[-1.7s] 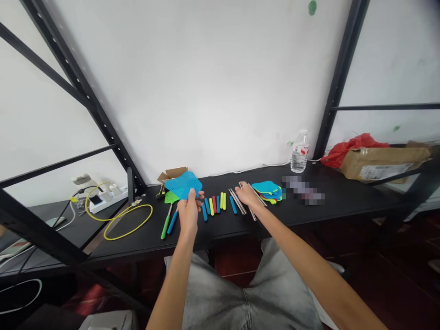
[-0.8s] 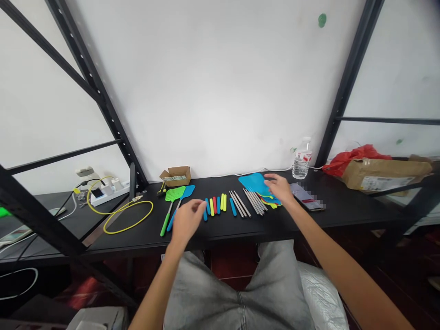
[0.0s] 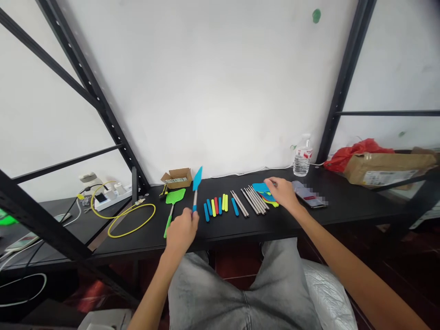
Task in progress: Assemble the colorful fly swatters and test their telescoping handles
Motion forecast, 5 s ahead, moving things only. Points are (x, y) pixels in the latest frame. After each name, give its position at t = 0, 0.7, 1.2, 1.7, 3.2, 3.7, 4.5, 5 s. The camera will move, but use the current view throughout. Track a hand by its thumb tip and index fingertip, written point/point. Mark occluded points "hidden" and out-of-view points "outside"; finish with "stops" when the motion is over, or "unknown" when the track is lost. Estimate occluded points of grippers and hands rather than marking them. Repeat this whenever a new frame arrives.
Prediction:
blue swatter head: (198, 178) (252, 163) (246, 168) (211, 189) (220, 206) (264, 186) stops
blue handle grip: (195, 211) (240, 224) (202, 207) hidden (203, 210) stops
metal telescoping rod: (195, 197) (244, 195) (256, 212) (244, 230) (249, 201) hidden hidden hidden
green swatter head: (175, 195) (175, 195) (175, 195) (175, 195) (175, 195) (175, 195) (221, 158) (245, 163)
green handle grip: (168, 226) (168, 226) (168, 226) (168, 226) (168, 226) (182, 218) (211, 202) (243, 210)
metal telescoping rod: (172, 209) (172, 209) (172, 209) (172, 209) (172, 209) (188, 200) (214, 186) (244, 194)
left hand: (197, 213)/(194, 218) (236, 216)/(245, 226) (205, 209)/(202, 208) (221, 194)/(219, 207) (219, 204)/(217, 219) (187, 211)/(178, 208) (212, 204)/(211, 200) (247, 206)/(246, 218)
right hand: (265, 181)/(263, 185) (250, 172)/(249, 179) (247, 183)/(245, 186) (222, 203)/(224, 216) (241, 190)/(241, 191) (269, 183)/(271, 178) (236, 182)/(228, 188) (242, 185)/(241, 190)

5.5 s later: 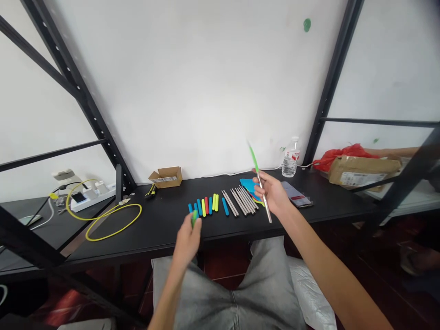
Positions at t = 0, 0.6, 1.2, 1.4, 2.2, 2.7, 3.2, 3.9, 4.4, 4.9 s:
blue swatter head: (249, 184) (249, 184) (249, 184) (249, 184) (249, 184) (249, 184) (250, 186) (253, 173) (235, 172) (235, 179)
green swatter head: (253, 157) (215, 191) (177, 187) (180, 200) (208, 207) (257, 184) (253, 189) (257, 187) (253, 188) (247, 189)
green handle grip: (195, 218) (189, 211) stops
metal telescoping rod: (265, 200) (249, 230) (250, 249) (257, 228) (237, 202) hidden hidden hidden hidden hidden
bunch of metal rods: (240, 202) (240, 202) (240, 202) (240, 202) (240, 202) (237, 202) (238, 198) (236, 194) (229, 193) (225, 196)
stack of colorful swatter heads: (255, 195) (255, 195) (255, 195) (255, 195) (255, 195) (255, 195) (259, 196) (262, 184) (247, 182) (246, 192)
left hand: (202, 219)/(200, 216) (214, 206)/(216, 207) (190, 193)/(190, 196) (192, 205)/(190, 212) (214, 212)/(212, 214) (251, 222)/(246, 206) (264, 216)/(262, 203) (250, 213)/(250, 205) (247, 213)/(247, 206) (250, 217)/(248, 205)
right hand: (259, 172)/(256, 172) (227, 203)/(229, 218) (227, 213)/(230, 228) (242, 200)/(239, 202) (230, 191)/(228, 186) (263, 181)/(262, 175) (257, 183)/(255, 180) (266, 174)/(259, 177) (247, 188)/(244, 182) (244, 188)/(244, 185)

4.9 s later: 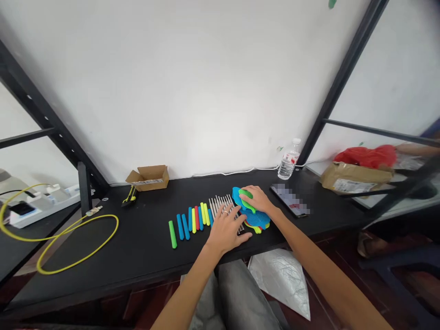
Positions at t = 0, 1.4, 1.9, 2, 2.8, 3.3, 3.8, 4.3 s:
blue swatter head: (240, 195) (251, 205) stops
green swatter head: (247, 198) (261, 203) stops
stack of colorful swatter heads: (255, 215) (284, 234) (283, 250) stops
left hand: (253, 235)/(249, 219) (195, 234)/(181, 219) (195, 228)/(185, 212) (186, 225)/(178, 213) unknown
right hand: (243, 196)/(242, 191) (259, 201)/(255, 199) (259, 201)/(255, 199) (261, 200)/(256, 198) (262, 201)/(258, 200) (262, 201)/(258, 201) (253, 208)/(251, 211) (240, 220)/(236, 216)

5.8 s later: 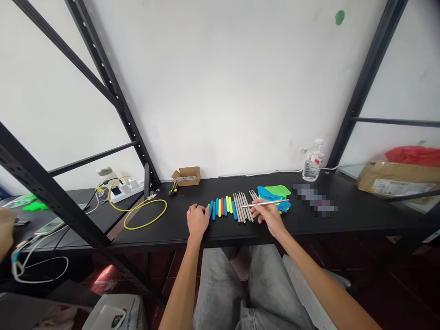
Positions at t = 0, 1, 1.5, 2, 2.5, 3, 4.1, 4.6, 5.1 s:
green handle grip: (206, 210) (227, 210) (223, 209) (224, 210) (225, 212) (228, 213) (227, 212) (228, 214) (222, 212)
metal telescoping rod: (265, 203) (258, 205) (254, 206) (255, 206) (254, 206) (254, 209) (251, 207) (248, 212) (242, 204)
left hand: (207, 207)/(206, 212) (228, 211)/(232, 207) (227, 211)/(231, 206) (229, 212)/(232, 208) (229, 212)/(232, 209) (232, 214)/(236, 210) (230, 213)/(234, 209) (233, 215)/(236, 212) (230, 211)/(231, 209)
right hand: (255, 205)/(253, 204) (263, 202)/(254, 204) (263, 202)/(258, 204) (261, 202)/(255, 204) (260, 202)/(254, 204) (254, 207)/(248, 208) (254, 208)/(253, 209) (250, 211)/(253, 219) (272, 191)/(270, 195)

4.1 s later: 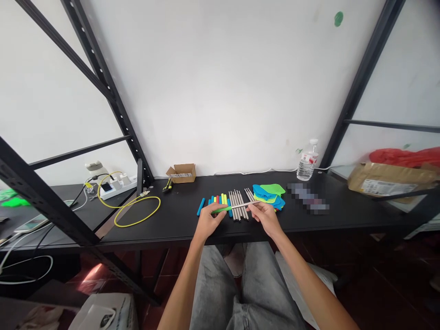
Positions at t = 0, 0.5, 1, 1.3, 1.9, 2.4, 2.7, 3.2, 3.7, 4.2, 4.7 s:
green swatter head: (273, 189) (273, 189) (270, 187) (271, 185) (271, 188) (266, 186) (261, 184) (274, 192) (270, 194) (269, 194) (267, 192)
metal telescoping rod: (246, 204) (243, 210) (237, 202) stops
right hand: (250, 206)/(248, 207) (246, 209)/(248, 216) (267, 189)/(266, 193) (277, 187)/(283, 186) (272, 191)/(283, 186) unknown

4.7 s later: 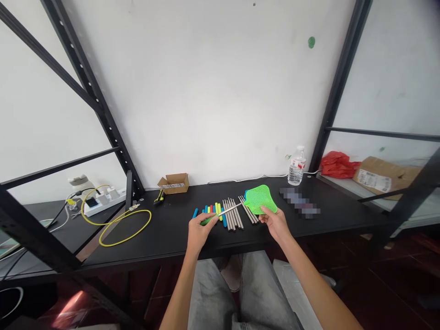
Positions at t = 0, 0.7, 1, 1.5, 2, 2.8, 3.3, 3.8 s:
green swatter head: (260, 200) (260, 200) (259, 202) (257, 203) (256, 206) (238, 187) (232, 188) (232, 188)
green handle grip: (208, 219) (209, 220) (210, 220) (210, 220) (211, 222) (203, 196) stops
metal telescoping rod: (230, 209) (232, 211) (232, 212) (230, 213) (230, 215) (217, 192) stops
left hand: (217, 218)/(218, 216) (218, 219)/(218, 217) (219, 219)/(218, 217) (218, 219)/(218, 219) (219, 220)/(219, 220) (210, 192)/(210, 193) (210, 192)/(209, 192) (195, 212)/(189, 216)
right hand: (261, 208)/(263, 208) (261, 208)/(263, 209) (260, 209)/(262, 210) (259, 211)/(260, 211) (258, 213)/(259, 215) (261, 208)/(254, 208) stops

